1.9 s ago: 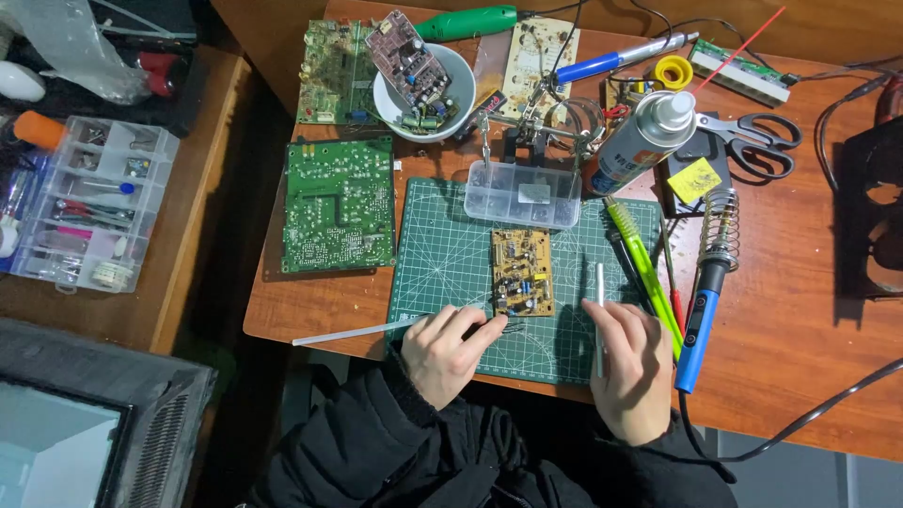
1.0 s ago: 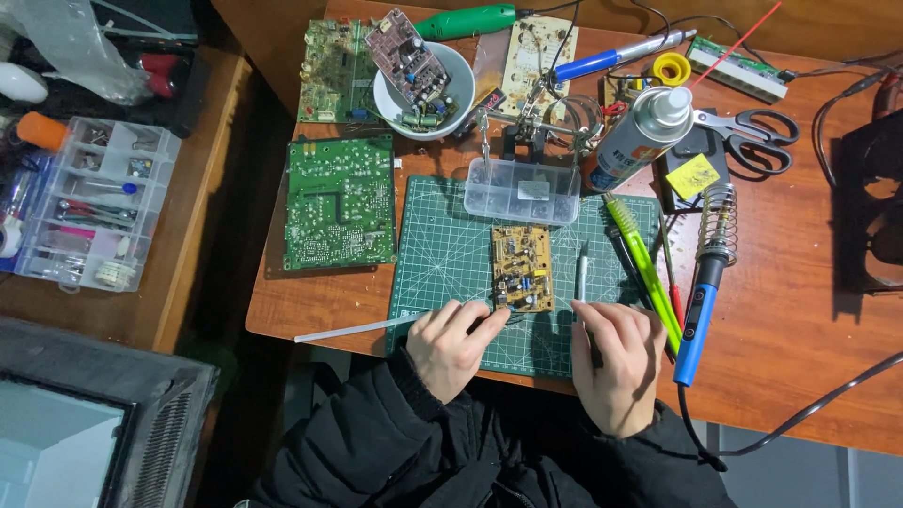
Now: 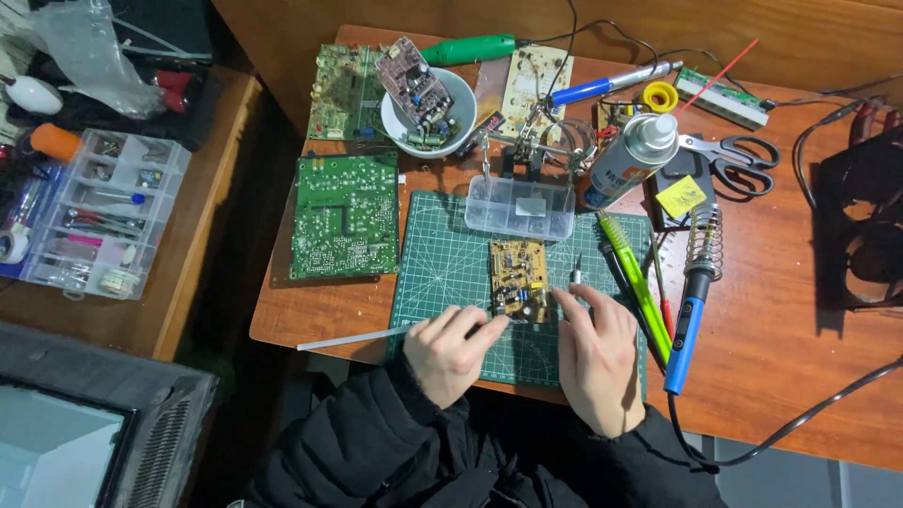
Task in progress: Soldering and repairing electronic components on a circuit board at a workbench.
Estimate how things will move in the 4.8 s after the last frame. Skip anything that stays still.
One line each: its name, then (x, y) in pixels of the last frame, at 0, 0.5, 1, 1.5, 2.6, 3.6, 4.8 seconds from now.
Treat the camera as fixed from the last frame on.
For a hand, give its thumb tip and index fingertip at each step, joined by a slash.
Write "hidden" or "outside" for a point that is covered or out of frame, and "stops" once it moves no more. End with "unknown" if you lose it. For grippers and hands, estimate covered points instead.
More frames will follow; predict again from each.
small yellow-brown circuit board: (519, 281) (518, 278) (523, 300) (529, 301) (531, 302) (531, 300) (532, 308)
left hand: (495, 314)/(502, 318) (474, 291)/(487, 290) (479, 290)/(492, 294) (502, 301)/(510, 295) (509, 292)/(505, 292) (501, 288)/(502, 289) (488, 288)/(505, 293)
right hand: (566, 322)/(554, 291) (524, 330)/(515, 306) (547, 328)/(556, 331) (552, 329)/(556, 322) (548, 333)/(554, 326) (542, 339)/(548, 303) (651, 327)/(699, 289)

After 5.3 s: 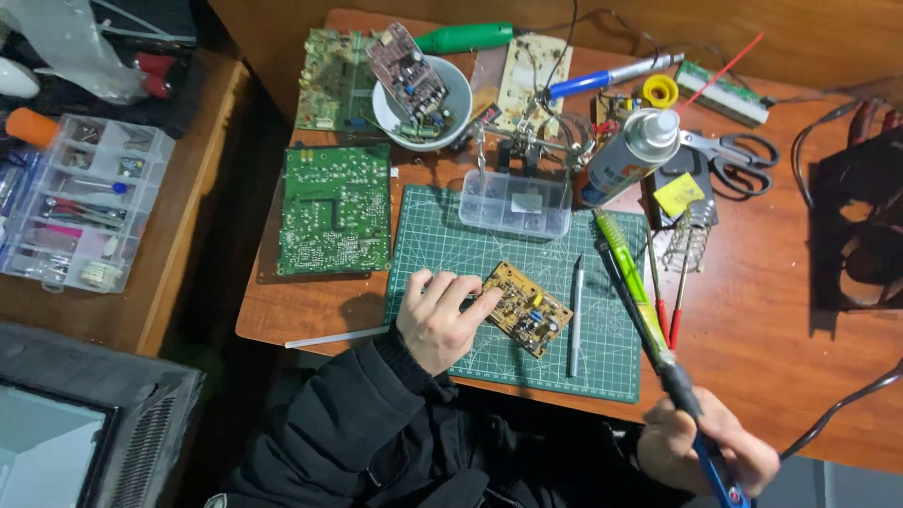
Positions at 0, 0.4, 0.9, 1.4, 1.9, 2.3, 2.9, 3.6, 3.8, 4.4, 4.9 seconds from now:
blue soldering iron with black grip: (683, 395) (655, 364) (631, 378) (622, 377) (619, 382) stops
left hand: (477, 283)/(495, 290) (493, 289)/(491, 280) (495, 292)/(495, 283) (490, 294)/(502, 289) stops
right hand: (674, 431)/(712, 413) (670, 368)/(646, 314) (611, 354)/(616, 346) (602, 357)/(604, 350) (598, 358)/(598, 358) stops

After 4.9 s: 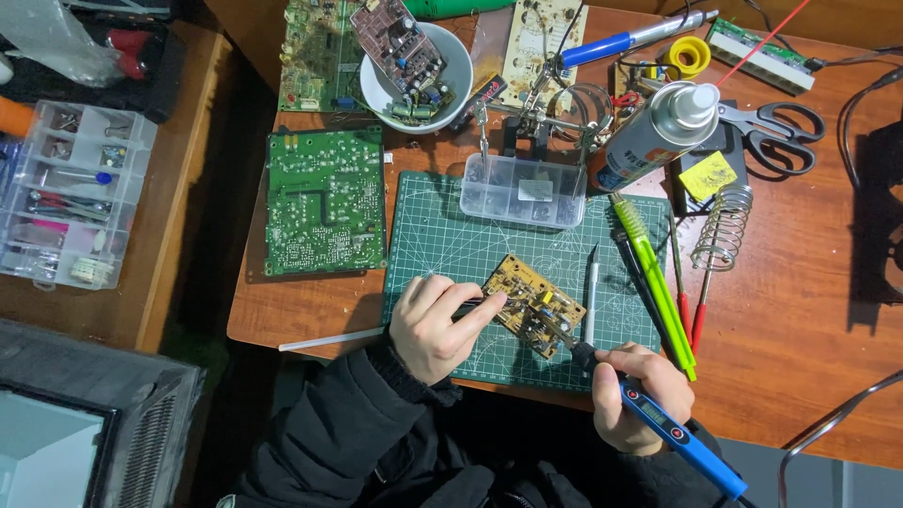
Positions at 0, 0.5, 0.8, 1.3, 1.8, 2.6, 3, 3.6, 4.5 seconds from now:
blue soldering iron with black grip: (626, 389) (628, 392) (629, 393) (629, 397) (624, 398) (618, 401) (625, 408) (641, 399) (641, 401)
left hand: (486, 297)/(503, 294) (486, 297)/(504, 294) (487, 297)/(503, 294) (492, 295)/(502, 292) (496, 295)/(497, 287) (520, 327)/(506, 268) (521, 334)/(514, 270) (505, 314)/(505, 274) (508, 317)/(508, 280)
right hand: (604, 364)/(607, 363) (603, 365)/(605, 366) (603, 367)/(606, 366) (607, 368)/(605, 364) (602, 370)/(600, 367) (590, 373)/(590, 371) (598, 383)/(599, 376) (619, 371)/(621, 372) (620, 376)/(617, 363)

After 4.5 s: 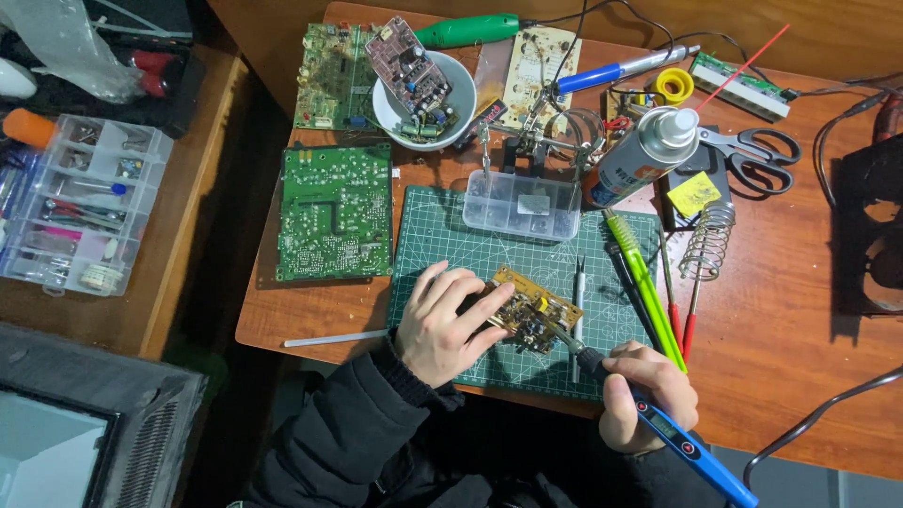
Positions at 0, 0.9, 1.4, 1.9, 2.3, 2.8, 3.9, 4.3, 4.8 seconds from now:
blue soldering iron with black grip: (635, 402) (633, 405) (626, 402) (641, 397) (634, 389) (629, 396) (616, 395) stops
right hand: (615, 377)/(612, 366) (617, 387)/(608, 373) (594, 367)/(602, 372) (611, 376)/(627, 357) (600, 369)/(621, 354) (600, 383)/(606, 365) (585, 376)/(590, 365) stops

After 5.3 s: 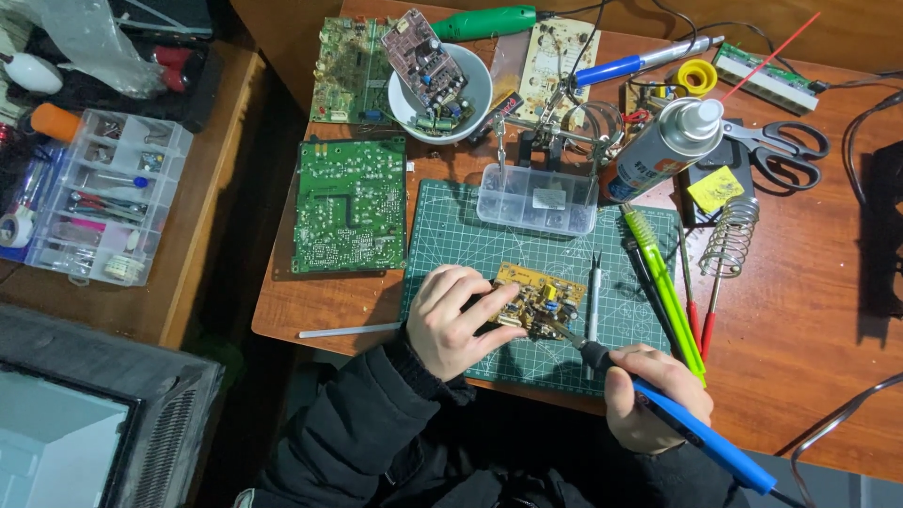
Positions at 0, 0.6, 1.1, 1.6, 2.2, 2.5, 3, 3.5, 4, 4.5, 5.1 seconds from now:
right hand: (612, 372)/(618, 357) (614, 372)/(619, 356) (625, 373)/(634, 357) (627, 376)/(631, 357) (633, 374)/(635, 359) (614, 366)/(613, 359) (615, 368)/(614, 361) (620, 372)/(618, 364) stops

